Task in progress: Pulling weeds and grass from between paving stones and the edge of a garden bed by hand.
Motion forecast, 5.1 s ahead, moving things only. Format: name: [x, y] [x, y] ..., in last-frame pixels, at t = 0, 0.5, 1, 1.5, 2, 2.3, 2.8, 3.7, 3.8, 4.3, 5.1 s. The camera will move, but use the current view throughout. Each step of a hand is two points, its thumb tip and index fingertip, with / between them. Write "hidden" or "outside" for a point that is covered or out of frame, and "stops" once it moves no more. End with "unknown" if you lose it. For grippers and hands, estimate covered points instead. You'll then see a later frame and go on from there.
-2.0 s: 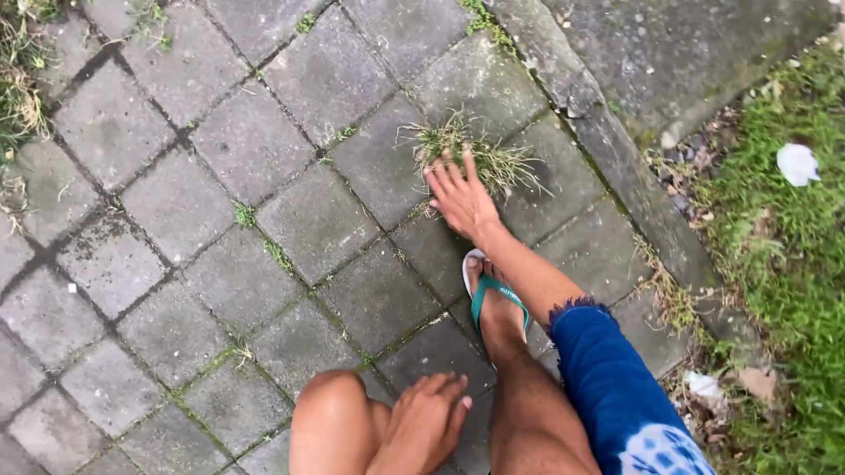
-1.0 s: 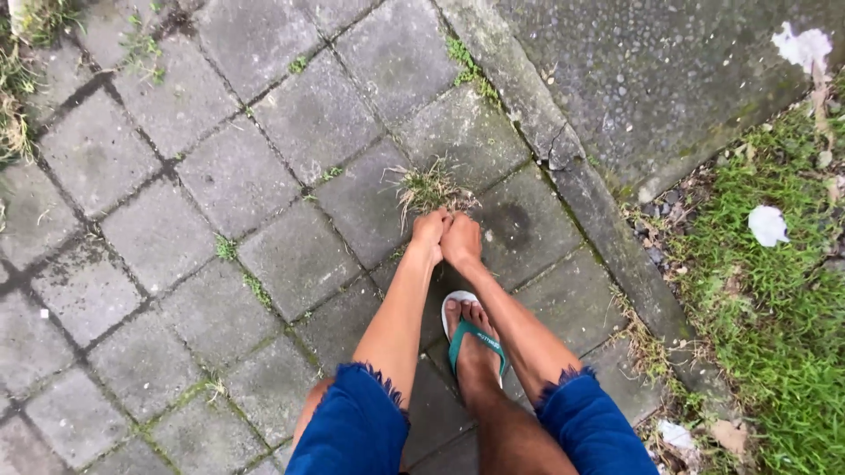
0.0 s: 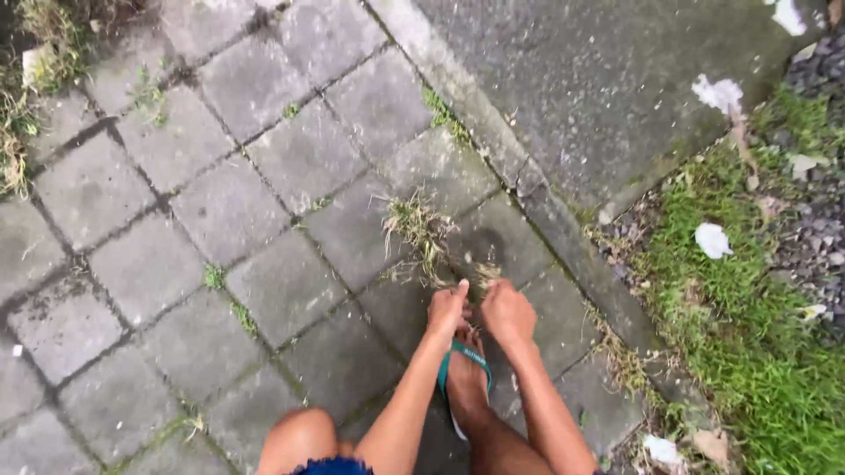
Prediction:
tuft of long grass blades: [488, 276] [534, 306] stops
grass clump with soil-covered roots: [419, 227] [419, 227] [421, 210] [486, 249] [497, 266] stops
left hand: [466, 284]/[466, 301] [380, 243]/[382, 242] [414, 219]/[419, 233] [424, 240]/[435, 251] [405, 221]/[403, 237] [433, 229]/[422, 242] [429, 233]/[432, 239] [414, 368]/[413, 365] [407, 380]/[405, 376] [407, 389]/[405, 382] [412, 400]/[411, 394]
right hand: [493, 286]/[497, 297] [405, 237]/[399, 214] [419, 226]/[428, 227] [477, 253]/[495, 249] [424, 227]/[432, 240] [435, 237]/[430, 248] [433, 237]/[431, 250] [423, 222]/[426, 212] [424, 222]/[425, 213] [412, 221]/[438, 221] [427, 234]/[452, 232]

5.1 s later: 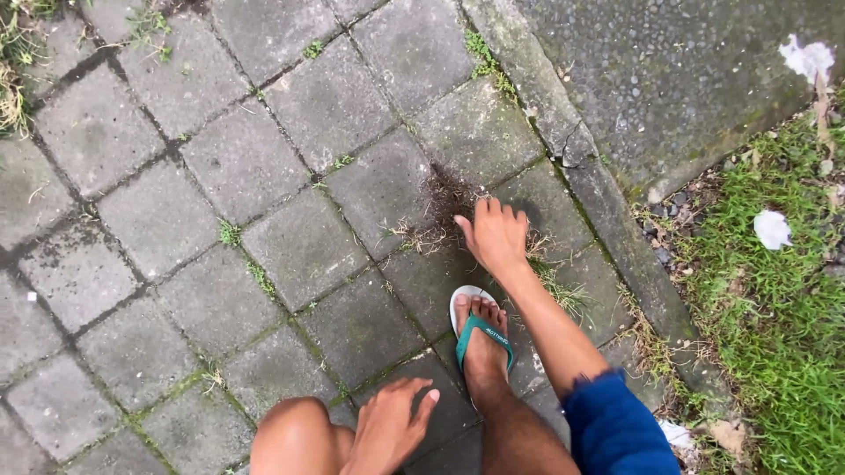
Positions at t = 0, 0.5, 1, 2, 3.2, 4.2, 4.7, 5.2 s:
left hand: [434, 394]/[432, 384] [427, 385]/[425, 377] [429, 386]/[426, 379] [421, 394]/[418, 385] outside [238, 455]/[255, 428] outside outside
right hand: [457, 215]/[485, 214] [453, 196]/[457, 208] [458, 197]/[451, 191] [473, 213]/[463, 210] [374, 295]/[371, 281] [273, 277]/[265, 275] [261, 286]/[249, 273] [273, 298]/[273, 299]

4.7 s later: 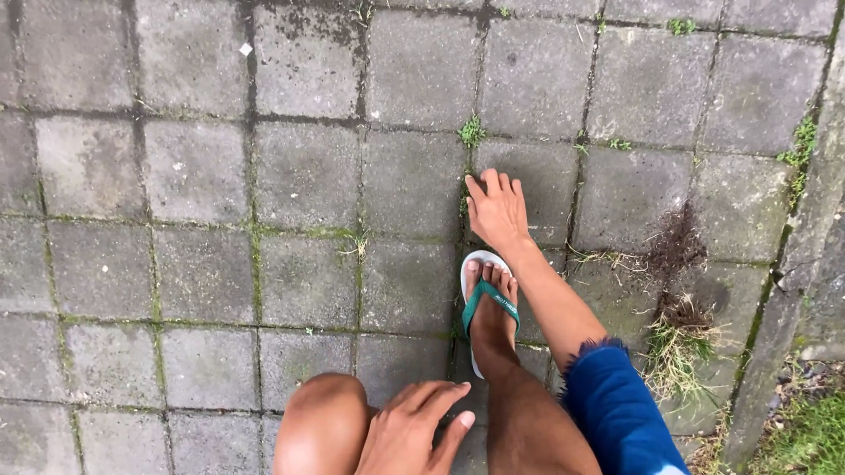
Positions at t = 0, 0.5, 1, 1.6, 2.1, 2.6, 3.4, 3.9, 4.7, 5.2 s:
left hand: [467, 416]/[469, 386] [454, 431]/[457, 400] [462, 421]/[464, 391] [468, 425]/[467, 393] [466, 425]/[466, 394] [464, 408]/[461, 379] [470, 361]/[462, 340] [461, 358]/[456, 339] stops
right hand: [471, 198]/[470, 179] [474, 216]/[472, 216] [468, 201]/[468, 198] [467, 216]/[466, 188] [489, 180]/[491, 180] [473, 186]/[473, 188] [485, 134]/[481, 135] [469, 147]/[468, 127] [510, 138]/[499, 140] [483, 144]/[478, 129]

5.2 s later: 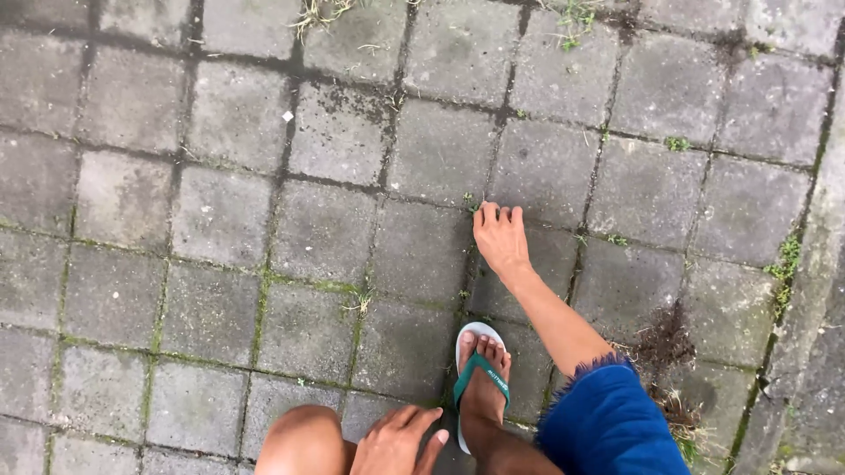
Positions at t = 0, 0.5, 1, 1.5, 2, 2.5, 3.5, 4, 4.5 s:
right hand: [490, 220]/[486, 205] [489, 222]/[483, 221] [487, 216]/[484, 210] [466, 228]/[472, 229] [479, 213]/[478, 210] [490, 210]/[485, 215] [489, 221]/[480, 216] [508, 201]/[499, 190] [483, 218]/[488, 212]

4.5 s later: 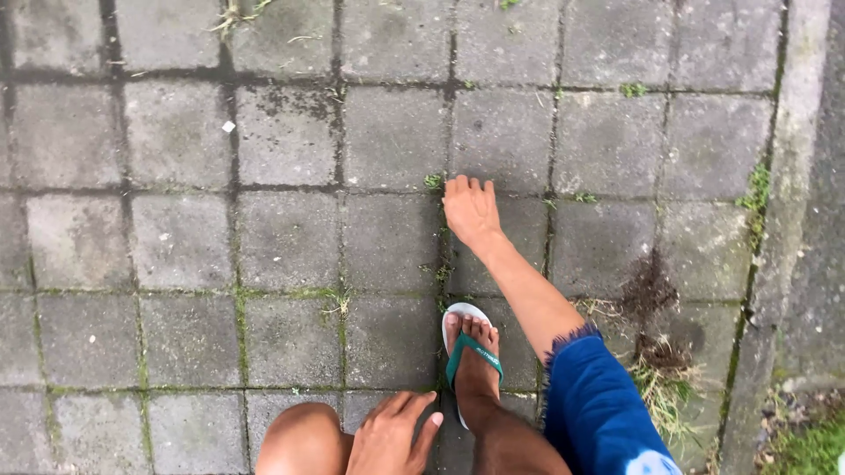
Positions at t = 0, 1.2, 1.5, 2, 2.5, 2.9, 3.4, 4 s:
left hand: [439, 415]/[436, 394] [440, 382]/[435, 368] [443, 377]/[437, 364] stops
right hand: [451, 200]/[455, 193] [549, 204]/[550, 198] [567, 206]/[560, 202] [571, 203]/[594, 200] [602, 208]/[601, 204] [588, 206]/[599, 202] [603, 203]/[604, 199] [625, 205]/[599, 208]

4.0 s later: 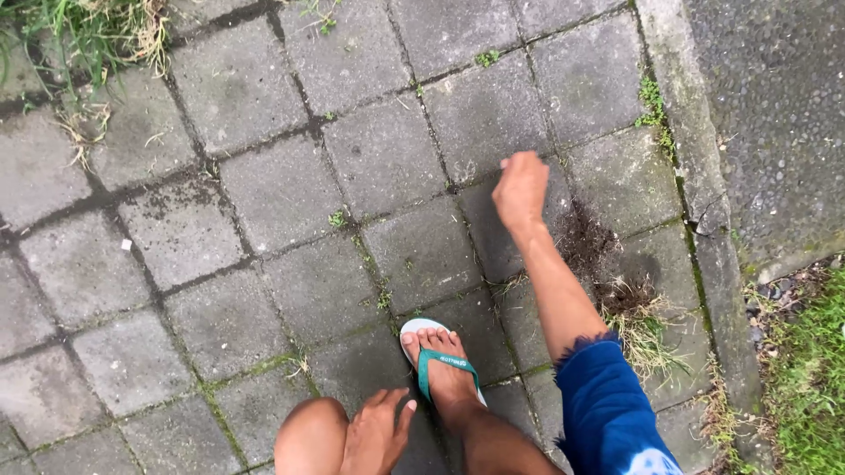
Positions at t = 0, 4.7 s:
left hand: [411, 404]/[407, 391] [316, 189]/[346, 151]
right hand: [520, 175]/[497, 187] [455, 27]/[461, 30]

